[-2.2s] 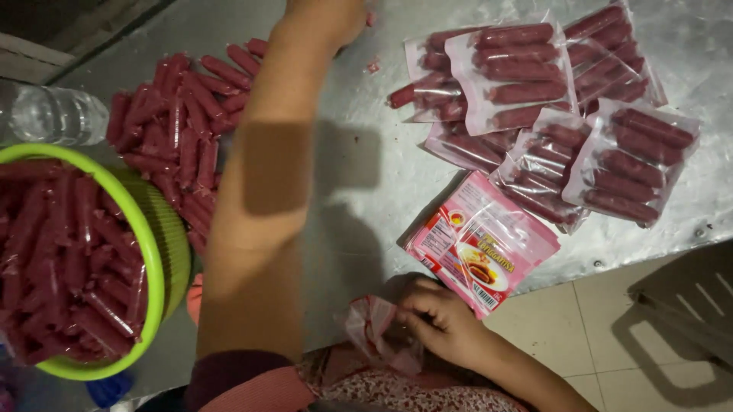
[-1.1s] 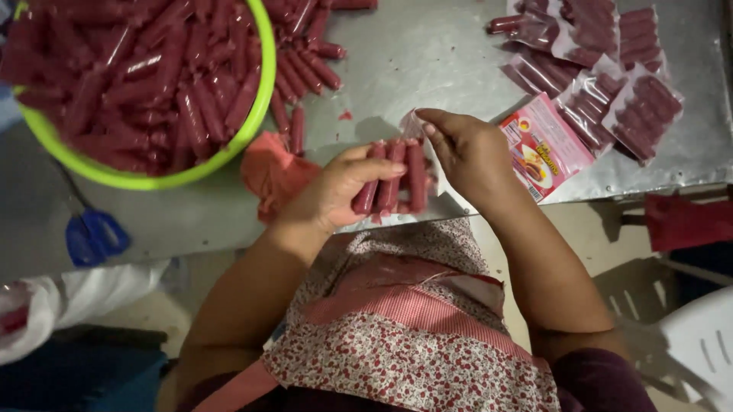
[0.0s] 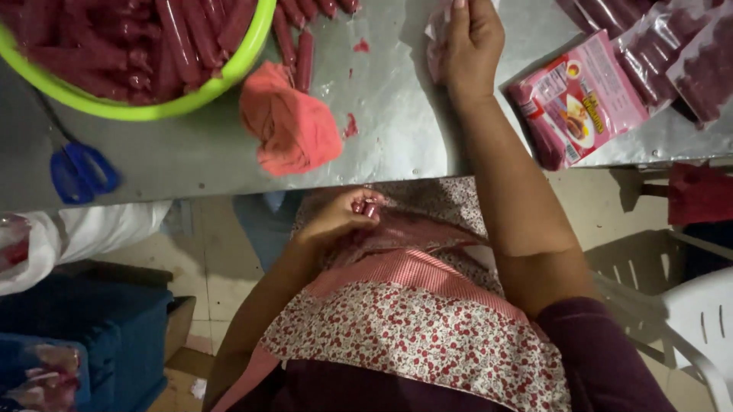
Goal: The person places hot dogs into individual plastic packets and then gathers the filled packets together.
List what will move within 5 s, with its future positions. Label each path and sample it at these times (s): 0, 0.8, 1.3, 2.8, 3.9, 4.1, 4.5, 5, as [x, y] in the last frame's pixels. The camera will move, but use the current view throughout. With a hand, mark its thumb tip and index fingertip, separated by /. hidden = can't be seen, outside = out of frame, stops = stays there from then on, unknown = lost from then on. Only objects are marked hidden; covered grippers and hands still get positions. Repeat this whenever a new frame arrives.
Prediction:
clear plastic hot dog packet: [439, 40] [471, 63] [443, 100] [453, 49] [438, 66] [446, 63] [472, 48] [440, 49]
bunch of red hot dogs: [366, 207] [407, 133] [436, 90] [460, 61] [432, 79] [442, 73] [477, 66] [445, 56]
left hand: [379, 225]/[383, 202] [415, 109]/[427, 83] [428, 122]/[423, 66] [297, 56]/[296, 50] [430, 63]/[439, 43] [441, 104]/[445, 60] [411, 32]/[398, 18] outside
right hand: outside/[454, 21] [438, 70]/[428, 54] [445, 74]/[439, 60] [483, 47]/[452, 38] [459, 63]/[435, 48] [473, 54]/[442, 43] [513, 21]/[476, 18] [463, 63]/[447, 16]

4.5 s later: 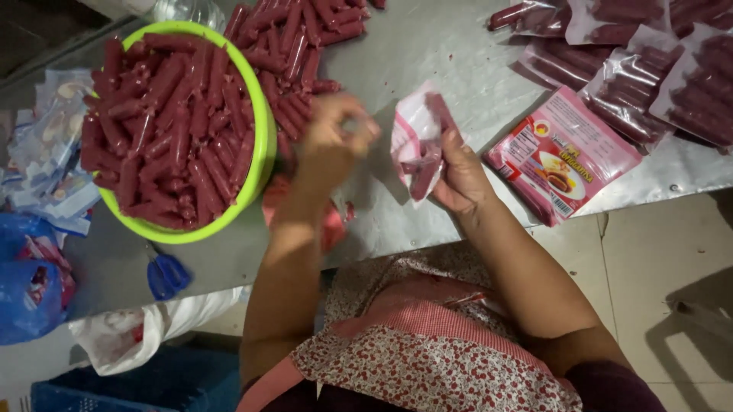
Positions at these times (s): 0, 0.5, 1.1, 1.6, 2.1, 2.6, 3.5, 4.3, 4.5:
clear plastic hot dog packet: [420, 142] [409, 136] [407, 161] [414, 157] [414, 156] [411, 166] [421, 147] [412, 160] [415, 163]
bunch of red hot dogs: [428, 154] [415, 141] hidden hidden hidden hidden hidden hidden hidden
red hot dog: hidden [315, 78] [384, 149] [401, 171] hidden hidden hidden hidden hidden
left hand: [379, 130]/[367, 123] [308, 94]/[305, 73] [404, 163]/[397, 149] [400, 185]/[390, 172] [427, 184]/[413, 160] [407, 182]/[400, 171] [390, 151]/[386, 137] [424, 135]/[399, 113] [415, 136]/[421, 132]
right hand: [446, 117]/[421, 117] [426, 148]/[415, 106] [424, 140]/[400, 126] [437, 131]/[408, 125] [429, 134]/[415, 125] [420, 151]/[405, 137] [439, 143]/[418, 132] [460, 121]/[407, 117] [468, 120]/[407, 122]

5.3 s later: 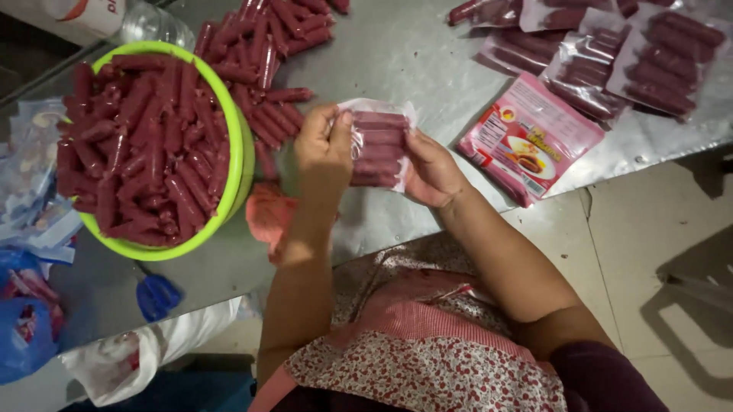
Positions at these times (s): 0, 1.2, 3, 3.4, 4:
clear plastic hot dog packet: [376, 144] [586, 44] stops
left hand: [345, 115]/[346, 109] [357, 194]/[349, 178] [353, 189]/[346, 197] [397, 271]/[393, 261] [412, 304]/[395, 290]
right hand: [404, 125]/[376, 117] [612, 102]/[652, 71] unknown

